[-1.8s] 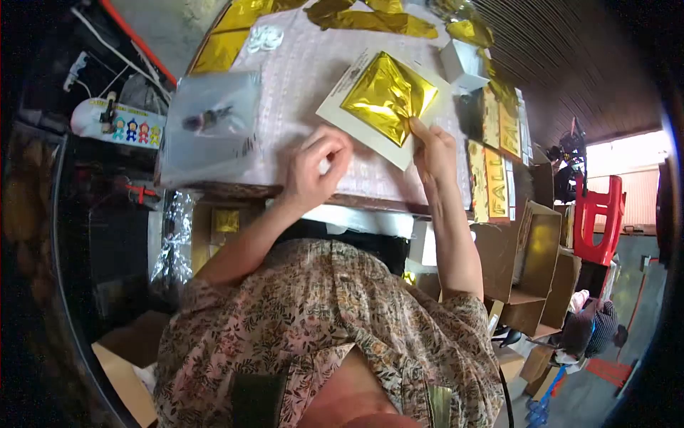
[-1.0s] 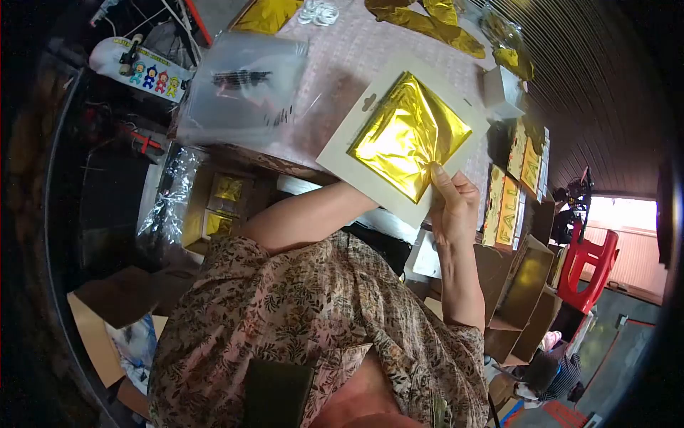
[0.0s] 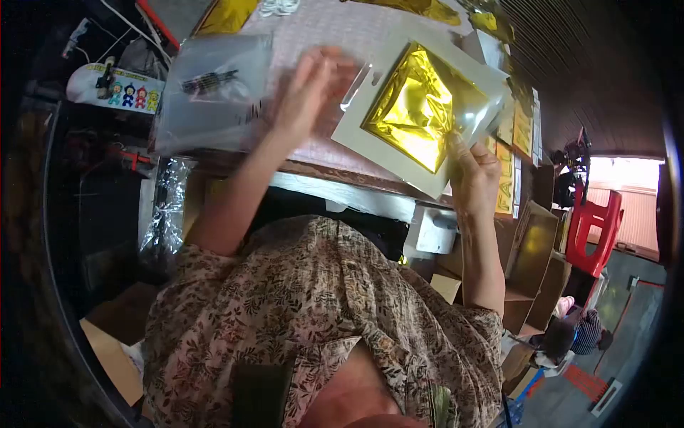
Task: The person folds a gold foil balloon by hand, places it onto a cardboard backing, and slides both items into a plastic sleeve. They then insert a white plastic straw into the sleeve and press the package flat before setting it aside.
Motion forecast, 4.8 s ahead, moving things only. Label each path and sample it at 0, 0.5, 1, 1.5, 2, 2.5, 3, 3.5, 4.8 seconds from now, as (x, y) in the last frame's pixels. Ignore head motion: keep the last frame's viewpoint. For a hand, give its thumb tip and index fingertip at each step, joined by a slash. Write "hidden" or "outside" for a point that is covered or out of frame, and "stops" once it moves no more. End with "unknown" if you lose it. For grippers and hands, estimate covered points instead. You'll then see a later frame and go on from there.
gold foil balloon on cardboard backing in clear sleeve: (421, 107) (414, 119) (400, 118) (392, 120) (404, 116) (386, 127) (381, 128) (371, 104) (384, 124)
left hand: (338, 74)/(342, 57) (365, 114)/(380, 55) (394, 108)/(425, 107) (412, 126)/(433, 127) (364, 91)/(381, 96) (372, 111)/(380, 107) (371, 113)/(380, 109) (353, 91)/(360, 89) (385, 59)/(381, 71)
right hand: (455, 137)/(448, 137) (451, 148)/(444, 142) (433, 151)/(426, 150) (422, 150)/(415, 144) (435, 139)/(428, 138) (417, 150)/(415, 143) (409, 153)/(410, 146) (453, 134)/(455, 128) (431, 124)/(424, 124)

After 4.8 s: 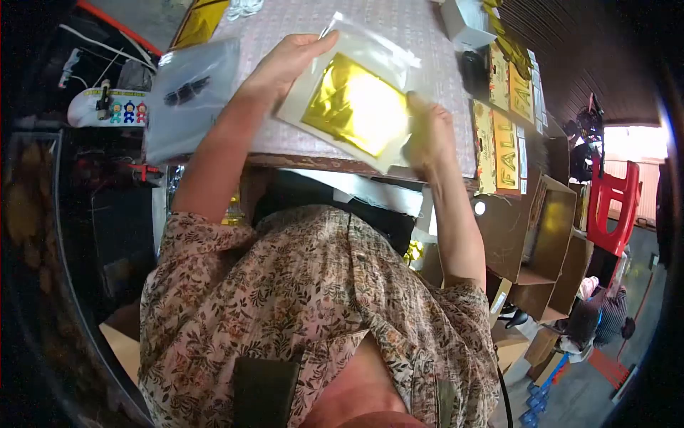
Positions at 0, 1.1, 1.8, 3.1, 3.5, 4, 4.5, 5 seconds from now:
gold foil balloon on cardboard backing in clear sleeve: (354, 104) (326, 89) (319, 84) (330, 91) stops
left hand: (339, 37)/(342, 50) (343, 110)/(344, 60) (353, 111)/(345, 90) (332, 95)/(339, 71) (329, 101)/(341, 74) (331, 109)/(345, 75) (329, 113)/(347, 80) (324, 110)/(348, 78)
right hand: (407, 96)/(399, 98) (476, 23)/(490, 24) (482, 2)/(485, 3) (391, 99)/(393, 89) (388, 99)/(390, 86) (388, 97)/(386, 81) (391, 96)/(384, 85) (397, 98)/(393, 79)

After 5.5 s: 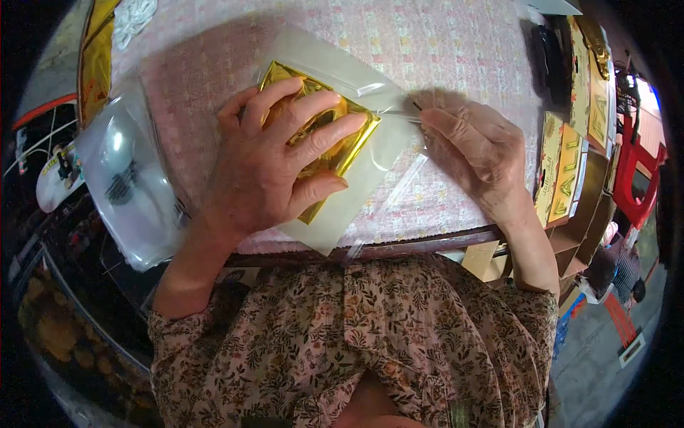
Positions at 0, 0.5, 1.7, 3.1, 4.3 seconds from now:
gold foil balloon on cardboard backing in clear sleeve: (315, 136) (317, 133) (318, 120) (324, 107) (349, 115)
thin white plastic straw: (400, 116) (456, 124) (371, 159) hidden (341, 121)
left hand: (325, 180)/(353, 121) (326, 181)/(357, 122) (333, 166)/(325, 105) (412, 93)/(407, 67) (149, 90)/(210, 37)
right hand: (429, 138)/(430, 118) (492, 144)/(490, 126) (403, 159)/(399, 141) (585, 34)/(586, 24) (486, 59)/(463, 41)

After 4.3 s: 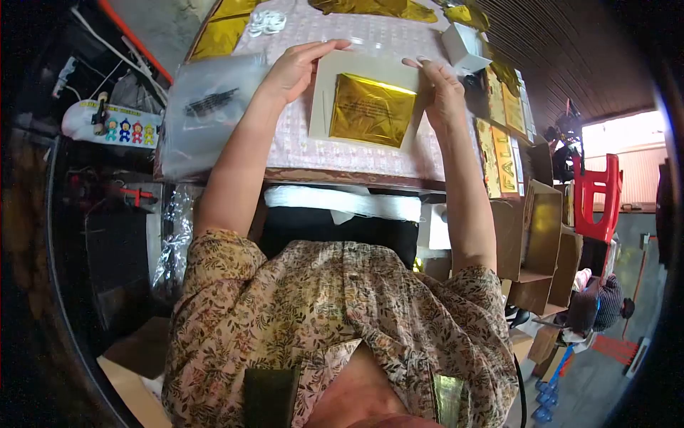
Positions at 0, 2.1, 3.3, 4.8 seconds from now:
left hand: (329, 40)/(344, 43) (328, 46)/(328, 41) (328, 62)/(331, 48) (314, 75)/(337, 67)
right hand: (426, 64)/(420, 61) (549, 240)/(559, 244) (400, 84)/(406, 54) (372, 87)/(379, 66)

